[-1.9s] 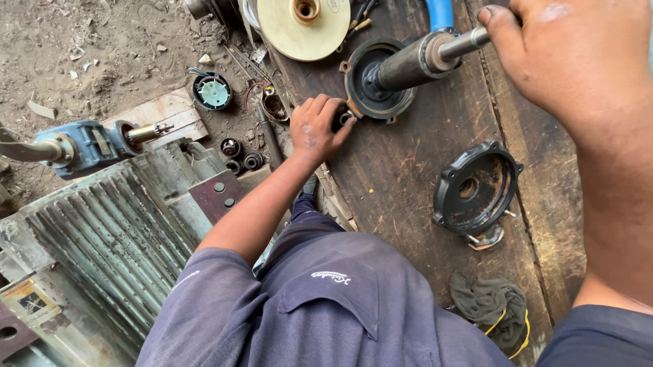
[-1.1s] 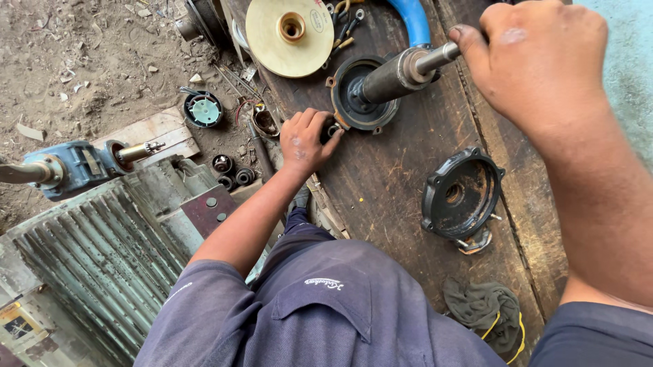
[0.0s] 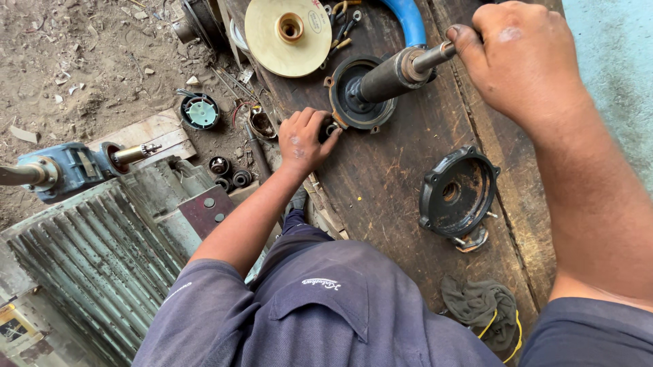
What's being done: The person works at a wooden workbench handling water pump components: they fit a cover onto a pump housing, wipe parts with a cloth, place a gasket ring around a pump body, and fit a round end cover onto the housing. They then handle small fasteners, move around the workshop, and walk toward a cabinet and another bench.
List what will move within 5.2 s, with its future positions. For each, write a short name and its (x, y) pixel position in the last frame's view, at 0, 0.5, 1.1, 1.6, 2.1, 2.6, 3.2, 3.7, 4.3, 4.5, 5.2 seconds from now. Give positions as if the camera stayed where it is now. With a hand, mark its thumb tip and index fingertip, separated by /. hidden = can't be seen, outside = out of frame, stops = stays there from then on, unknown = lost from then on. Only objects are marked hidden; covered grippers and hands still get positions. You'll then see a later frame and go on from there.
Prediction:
left hand: (339, 128)/(329, 115) (359, 129)/(348, 113) (402, 132)/(392, 116) (421, 137)/(411, 118) (397, 142)/(387, 128) (460, 125)/(451, 91) (575, 75)/(585, 38) (525, 96)/(538, 64) (563, 89)/(569, 57) (526, 101)/(536, 73) (642, 125)/outside
right hand: (458, 30)/(485, 45) (527, 28)/(541, 9) outside outside (560, 50)/(582, 28) (636, 118)/outside (560, 240)/(563, 232) (543, 241)/(547, 234) (537, 245)/(539, 238) (531, 246)/(534, 241) (541, 276)/(545, 270)

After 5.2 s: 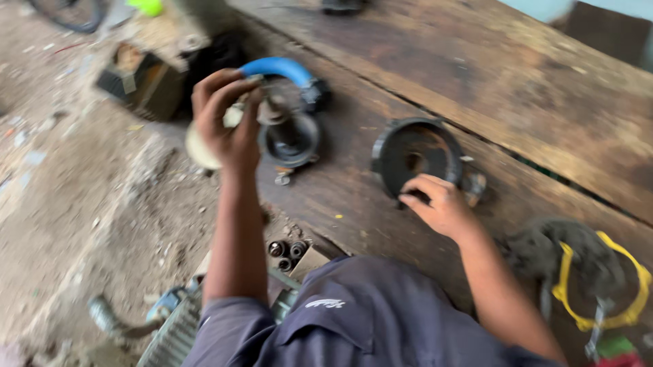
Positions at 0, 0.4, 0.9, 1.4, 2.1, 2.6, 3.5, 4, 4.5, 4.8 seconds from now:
dark olive cloth rag: (561, 260) (561, 260) (561, 260) (561, 232) (609, 228) (517, 232) (537, 234) (543, 229) (545, 230) (533, 225)
yellow gasket ring: (602, 282) (602, 282) (602, 282) (602, 282) (621, 282) outside outside outside outside outside
left hand: (260, 92)/(251, 84) (453, 232)/(460, 223) (607, 325)/(620, 304) (586, 235)/(623, 202) (609, 245)/outside (545, 240)/(559, 229) (572, 242)/(584, 230) (575, 244)/(587, 233) (574, 246)/(588, 239) (574, 242)/(580, 226)
right hand: (403, 198)/(407, 190) (455, 225)/(461, 219) (618, 346)/(634, 337) (554, 310)/(572, 292) (612, 325)/(620, 324) outside outside outside outside outside

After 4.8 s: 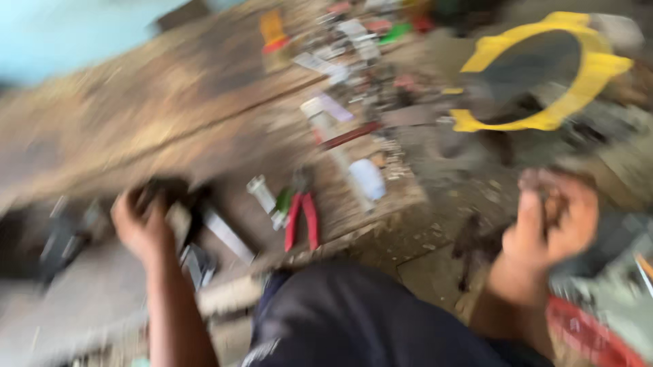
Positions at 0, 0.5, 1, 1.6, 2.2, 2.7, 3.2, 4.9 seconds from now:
dark olive cloth rag: (163, 202) (57, 211) (156, 223) (175, 214) (250, 171) (229, 174) (216, 175) hidden
red-handled pliers: (302, 209) (302, 209) (302, 209) (289, 202) (319, 172) (325, 168) (290, 182) (290, 182)
black-handled scissors: (196, 255) (196, 255) (196, 255) (219, 243) (285, 213) (288, 191) stops
steel-handled hammer: (225, 229) (225, 229) (225, 229) (221, 214) (287, 172) (294, 160) stops
silver open-ended wrench: (266, 201) (266, 201) (266, 201) (266, 201) (295, 180) (267, 188) stops
small green plastic piece: (283, 200) (283, 200) (283, 200) (278, 202) (310, 181) stops
left hand: (160, 195)/(140, 187) outside (186, 233)/(147, 221) (196, 225)/(182, 219) (268, 187)/(257, 175) (215, 178)/(205, 169) (224, 201)/(187, 180) outside
right hand: (530, 195)/(546, 184) (280, 233)/(275, 221) (292, 226)/(292, 215) (283, 238)/(288, 207) (328, 202)/(322, 186) (321, 197)/(326, 181) (308, 200)/(310, 183) unknown

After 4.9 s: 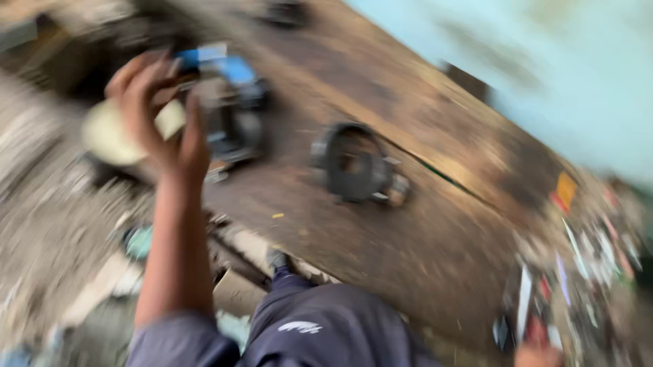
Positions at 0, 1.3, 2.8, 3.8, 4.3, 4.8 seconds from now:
left hand: (198, 89)/(175, 71) (463, 331)/(475, 305) outside outside outside outside

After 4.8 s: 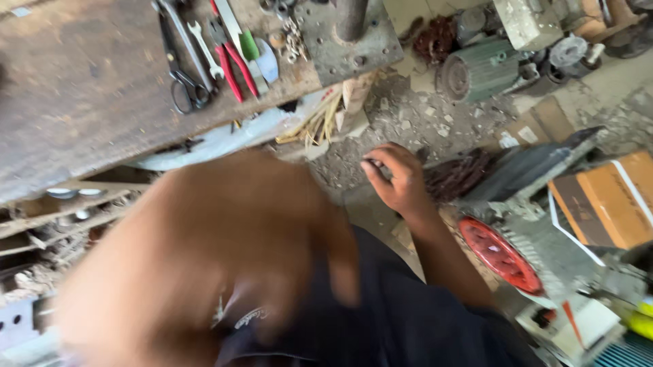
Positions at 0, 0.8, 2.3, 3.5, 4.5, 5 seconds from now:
left hand: (353, 267)/(331, 261) (333, 171)/(339, 175) (341, 158)/(345, 159) (303, 144)/(303, 138) (85, 119)/(87, 120) (30, 126)/(29, 126)
right hand: (365, 163)/(368, 160) (350, 174)/(361, 156) (381, 166)/(385, 159) (335, 146)/(341, 140) (270, 185)/(275, 188) (124, 164)/(120, 155)

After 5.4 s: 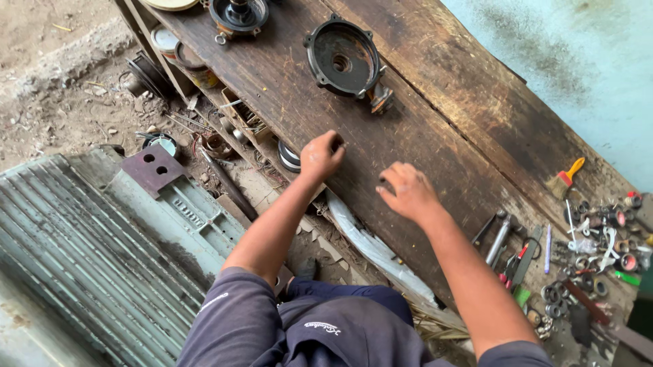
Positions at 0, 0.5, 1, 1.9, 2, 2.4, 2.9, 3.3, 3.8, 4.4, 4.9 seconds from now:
black round pump casing: (344, 59) (344, 59) (345, 56) (358, 116) (360, 122) (361, 125) (362, 125) (366, 123) (397, 115) (431, 173) (402, 216)
left hand: (344, 147)/(338, 143) (349, 156)/(340, 150) (348, 156)/(341, 150) (347, 157)/(342, 149) (347, 157)/(342, 148) (345, 161)/(341, 147) (344, 165)/(339, 152) (345, 157)/(338, 150) (349, 151)/(343, 143) (380, 168)/(393, 173) (368, 195)/(374, 201)
right hand: (379, 191)/(384, 179) (359, 112)/(368, 87) (348, 98)/(357, 87) (362, 159)/(372, 153) (365, 165)/(376, 158) (360, 173)/(372, 160) (342, 171)/(353, 148) (339, 151)/(356, 145) (423, 105)/(430, 101) (502, 172)/(475, 157) (443, 230)/(427, 225)

